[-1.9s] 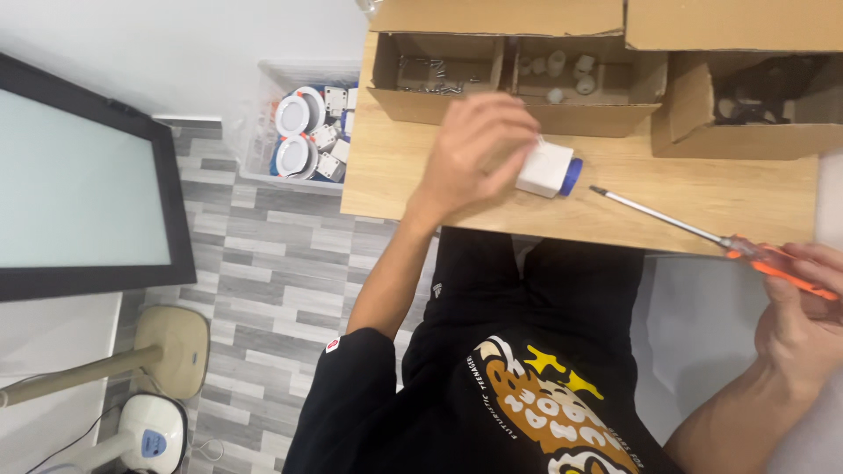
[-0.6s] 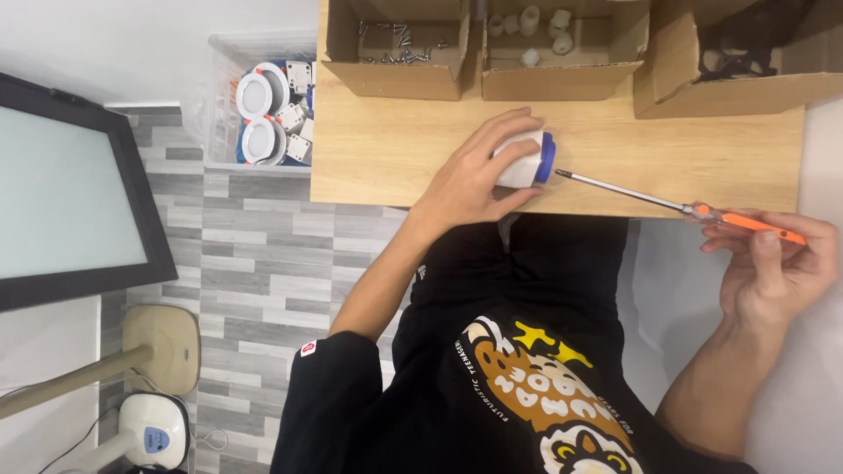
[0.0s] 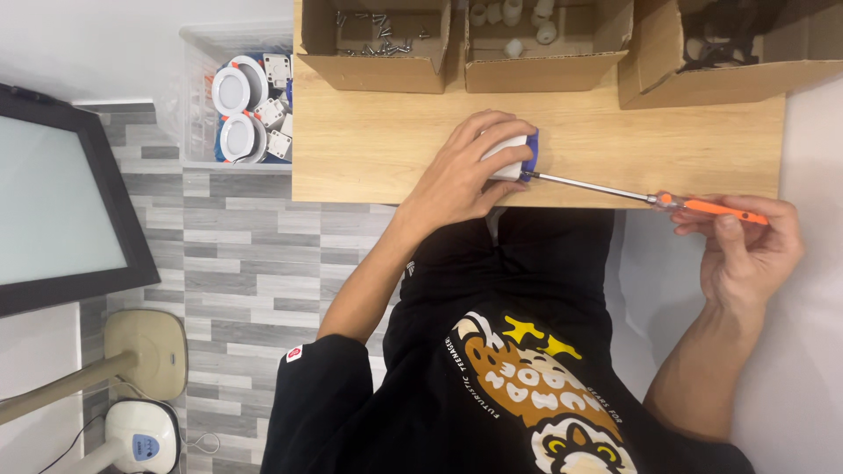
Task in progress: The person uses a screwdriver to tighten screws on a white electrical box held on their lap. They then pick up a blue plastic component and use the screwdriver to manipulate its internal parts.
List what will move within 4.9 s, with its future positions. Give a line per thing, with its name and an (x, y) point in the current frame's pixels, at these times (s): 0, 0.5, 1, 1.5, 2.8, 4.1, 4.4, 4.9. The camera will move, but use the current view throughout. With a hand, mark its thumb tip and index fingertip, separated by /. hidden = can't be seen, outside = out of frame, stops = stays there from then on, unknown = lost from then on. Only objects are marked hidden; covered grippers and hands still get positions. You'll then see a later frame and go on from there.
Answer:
left hand: (533, 184)/(528, 159) (527, 178)/(532, 160) (524, 177)/(533, 160) (522, 178)/(533, 162) stops
right hand: (724, 215)/(731, 203) (710, 216)/(723, 205) (716, 199)/(698, 197) (689, 226)/(709, 194) (685, 236)/(712, 205) (699, 213)/(719, 209) (717, 197)/(695, 191) (692, 220)/(710, 214)

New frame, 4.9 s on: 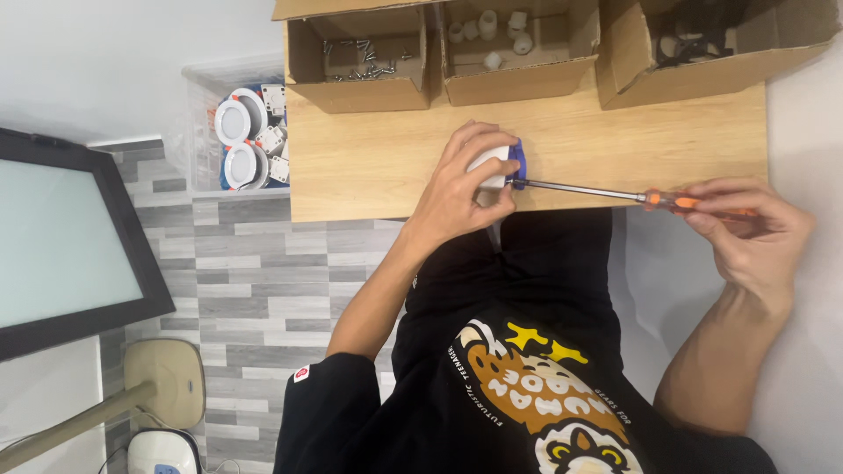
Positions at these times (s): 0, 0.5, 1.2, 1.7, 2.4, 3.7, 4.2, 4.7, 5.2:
orange-handled screwdriver: (641, 198) (654, 194) (693, 196) (646, 144) (609, 133) (597, 133) (644, 101) outside outside
blue socket with hinged lid: (518, 165) (527, 158) (526, 156) (523, 154) (514, 161) (511, 158) (462, 57) outside outside
left hand: (504, 183)/(513, 172) (509, 181)/(514, 172) (508, 180)/(504, 175) (383, 44)/(374, 38) (519, 206)/(526, 131) (518, 194)/(533, 147) (403, 18)/(484, 20) outside outside
right hand: (685, 213)/(702, 206) (715, 199)/(711, 192) (757, 220)/(773, 216) (694, 158)/(708, 149) (633, 148)/(646, 129) (583, 149)/(599, 124) (649, 130)/(635, 96) outside outside

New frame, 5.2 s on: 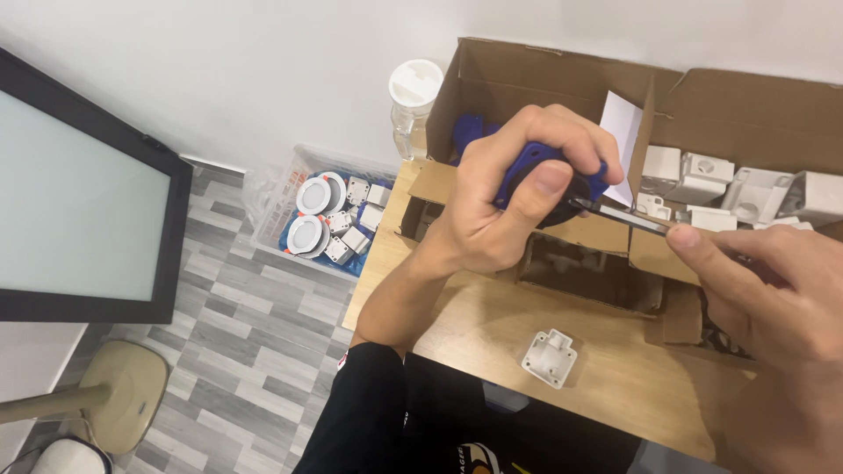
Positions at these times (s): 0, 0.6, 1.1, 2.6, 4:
orange-handled screwdriver: (661, 229) (641, 230) (690, 237) (643, 214) (692, 269)
blue socket with hinged lid: (553, 182) (557, 182) (560, 166) (592, 180) (602, 214)
left hand: (560, 165)/(592, 166) (582, 165)/(597, 181) (560, 154)/(589, 133) (599, 142)/(622, 173) (595, 178)/(639, 202)
right hand: (724, 242)/(684, 225) (684, 264)/(660, 231) (744, 245)/(716, 231) (718, 236)/(666, 214) (715, 270)/(670, 264)

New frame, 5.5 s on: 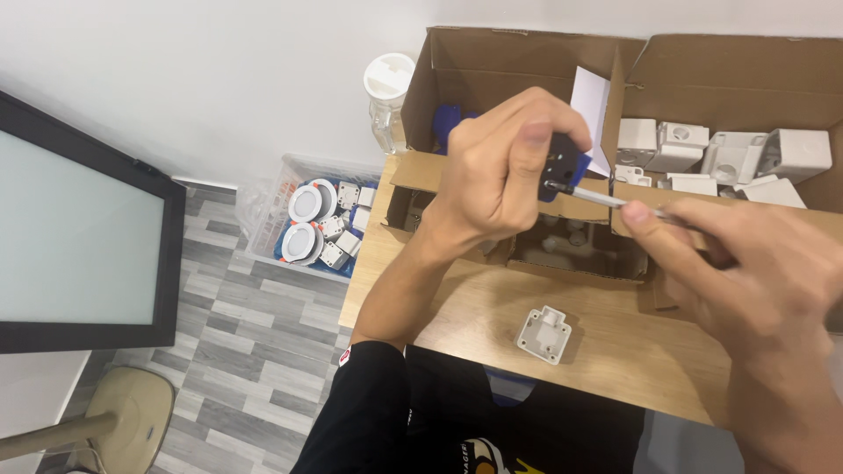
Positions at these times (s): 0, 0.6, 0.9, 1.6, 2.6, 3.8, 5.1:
orange-handled screwdriver: (663, 215) (599, 183) (688, 163) (665, 201) (721, 238) (689, 262) (744, 259)
blue socket with hinged lid: (558, 166) (550, 139) (501, 75) (553, 72) (626, 182) (628, 201) (651, 181)
left hand: (536, 123)/(582, 144) (533, 119)/(561, 131) (493, 70)/(512, 40) (533, 50)/(580, 51) (607, 129)/(651, 161) (627, 152)/(638, 183) (654, 212)/(670, 147)
right hand: (664, 203)/(627, 209) (673, 188)/(616, 182) (721, 171)/(708, 150) (671, 199)/(666, 175) (667, 239)/(672, 161) (593, 235)/(670, 179) (697, 185)/(701, 172)

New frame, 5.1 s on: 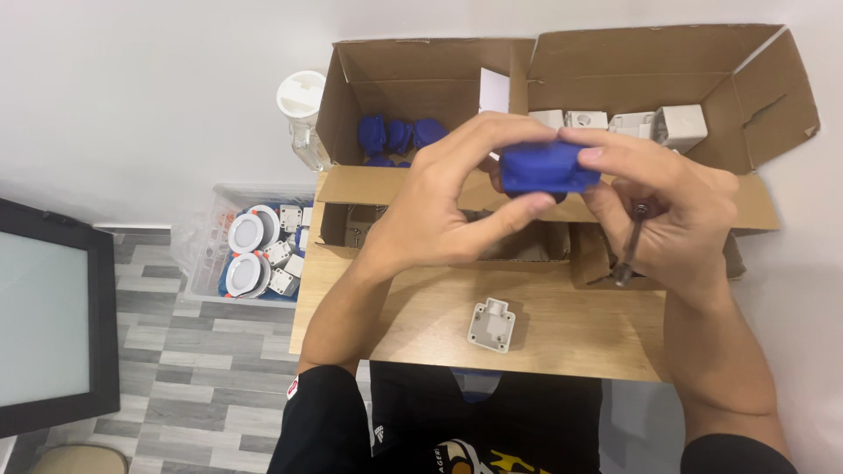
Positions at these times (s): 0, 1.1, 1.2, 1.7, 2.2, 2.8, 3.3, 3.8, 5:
orange-handled screwdriver: (636, 232) (609, 228) (603, 230) (576, 229) (692, 163) (612, 203) (589, 228) (634, 220) (663, 227)
blue socket with hinged lid: (545, 171) (552, 174) (548, 175) (532, 171) (545, 171) (527, 169) (530, 166) (530, 164) (542, 161)
left hand: (548, 201)/(551, 139) (545, 271)/(549, 107) (533, 234)/(559, 138) (506, 132)/(537, 159) (514, 127)/(560, 156) (508, 116)/(531, 156) (522, 155)/(552, 141) (547, 197)/(537, 130) (528, 172)/(541, 121)
right hand: (589, 170)/(588, 158) (532, 210)/(585, 128) (530, 208)/(574, 131) (512, 221)/(554, 127) (663, 140)/(578, 153) (542, 219)/(559, 156) (516, 226)/(561, 156) (555, 187)/(564, 131) (575, 176)/(587, 176)

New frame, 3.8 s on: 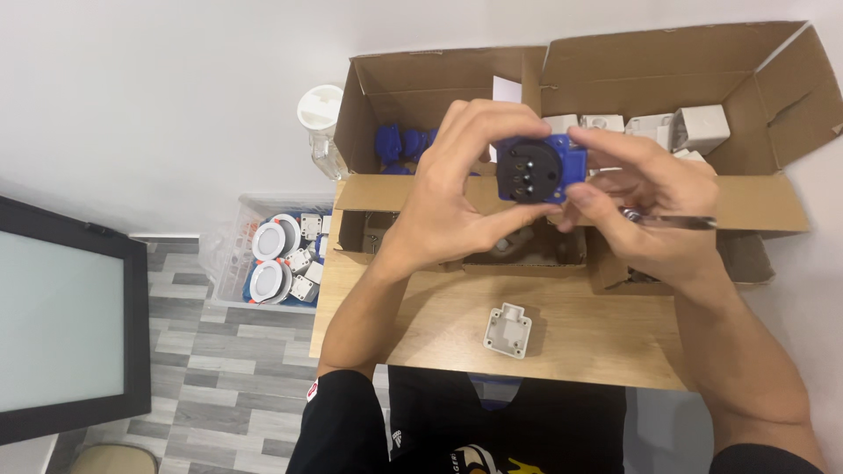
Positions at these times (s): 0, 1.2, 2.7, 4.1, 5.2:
orange-handled screwdriver: (648, 221) (678, 228) (664, 237) (615, 231) (632, 230)
blue socket with hinged lid: (540, 169) (552, 165) (509, 162) (537, 167) (531, 174)
left hand: (557, 200)/(545, 135) (538, 176)/(550, 126) (539, 201)/(503, 136) (513, 129)/(568, 134) (498, 134)/(564, 143)
right hand: (567, 191)/(574, 135) (587, 179)/(598, 178) (576, 194)/(579, 159) (537, 212)/(561, 162) (535, 214)/(560, 162)

